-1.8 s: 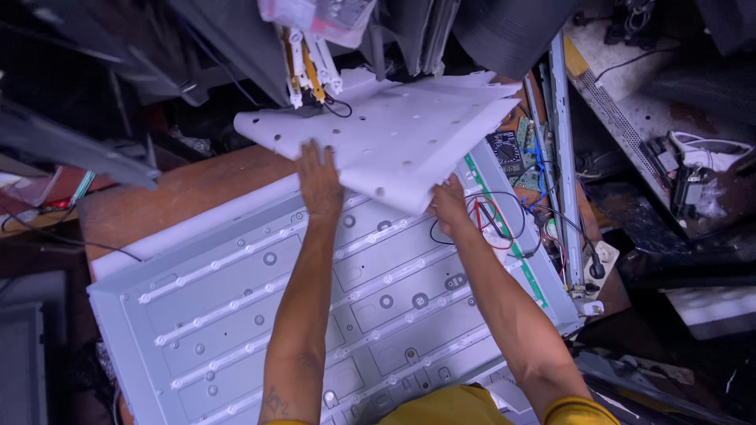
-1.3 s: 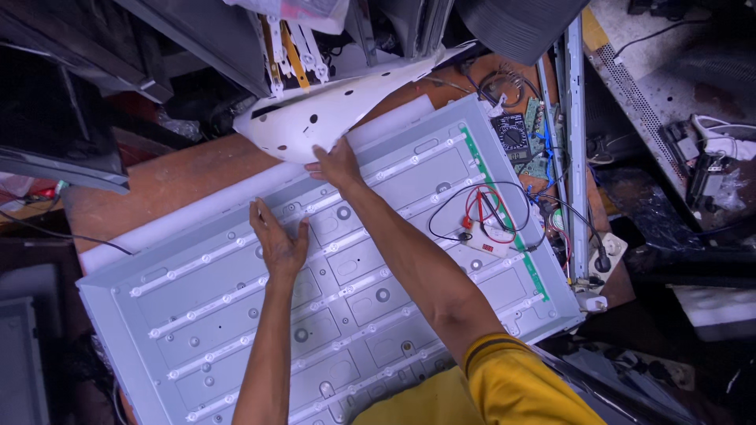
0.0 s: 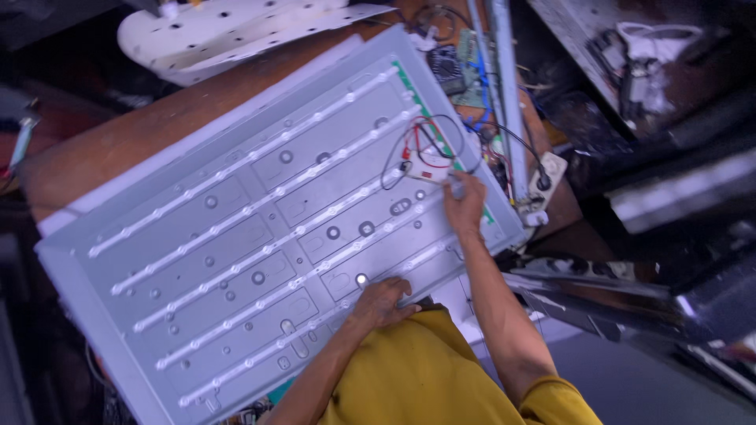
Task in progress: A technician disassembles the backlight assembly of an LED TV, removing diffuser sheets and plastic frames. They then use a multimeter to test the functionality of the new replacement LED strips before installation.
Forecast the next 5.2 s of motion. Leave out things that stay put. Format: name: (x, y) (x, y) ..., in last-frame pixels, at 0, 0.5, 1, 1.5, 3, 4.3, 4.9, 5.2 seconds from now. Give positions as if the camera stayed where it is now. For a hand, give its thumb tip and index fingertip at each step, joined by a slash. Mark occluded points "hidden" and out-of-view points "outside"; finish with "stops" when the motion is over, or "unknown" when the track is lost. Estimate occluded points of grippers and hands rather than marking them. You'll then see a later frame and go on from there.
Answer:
red and black test probes: (430, 142) (430, 142) (430, 142) (430, 142) (447, 158) (447, 146) (434, 143) (439, 128)
left hand: (418, 315)/(407, 300) (232, 317)/(194, 320) (208, 311)/(180, 310) (222, 298)/(184, 300) (405, 176)/(404, 152) (438, 133)/(434, 133) (423, 133)/(421, 125) (443, 138)/(437, 123)
right hand: (446, 186)/(453, 173) (462, 174)/(492, 159) (463, 176)/(498, 170) (457, 191)/(493, 183) (471, 168)/(468, 158) (482, 158)/(480, 154) (432, 157)/(435, 135) (437, 132)/(433, 130)

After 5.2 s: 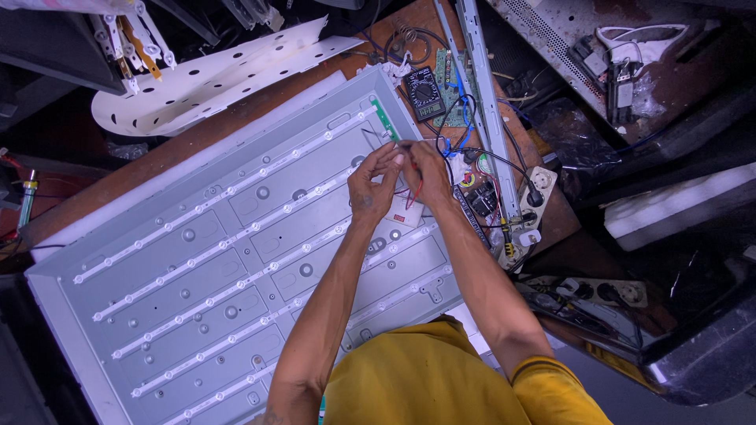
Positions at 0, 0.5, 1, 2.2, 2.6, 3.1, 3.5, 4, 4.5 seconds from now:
red and black test probes: (408, 153) (422, 136) (416, 136) stops
left hand: (402, 164)/(395, 148) (402, 234)/(350, 192) (379, 218)/(379, 193) (403, 219)/(380, 189) (395, 210)/(373, 186) (405, 220)/(368, 185) stops
right hand: (402, 158)/(399, 157) (405, 133)/(399, 131) (399, 132)/(392, 126) (400, 130)/(394, 123) (395, 134)/(393, 125) (399, 133)/(394, 129) stops

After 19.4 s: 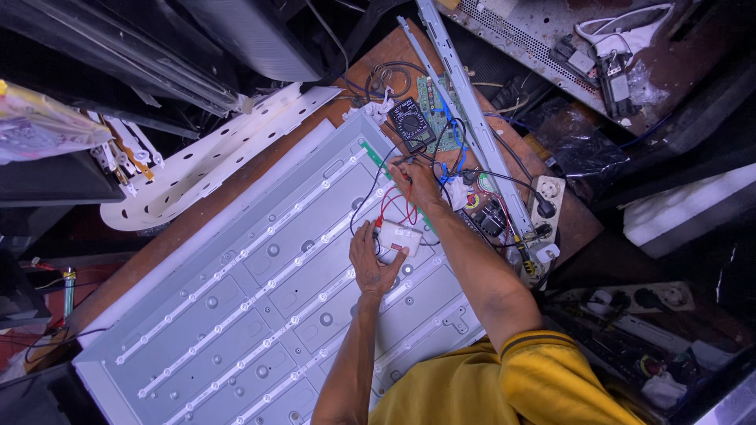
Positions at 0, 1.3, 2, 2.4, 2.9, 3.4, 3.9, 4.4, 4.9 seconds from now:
left hand: (409, 254)/(374, 225) (408, 248)/(371, 211) (408, 248)/(371, 211) (408, 247)/(370, 211) (407, 248)/(368, 211) (407, 248)/(370, 212) (405, 246)/(376, 212) stops

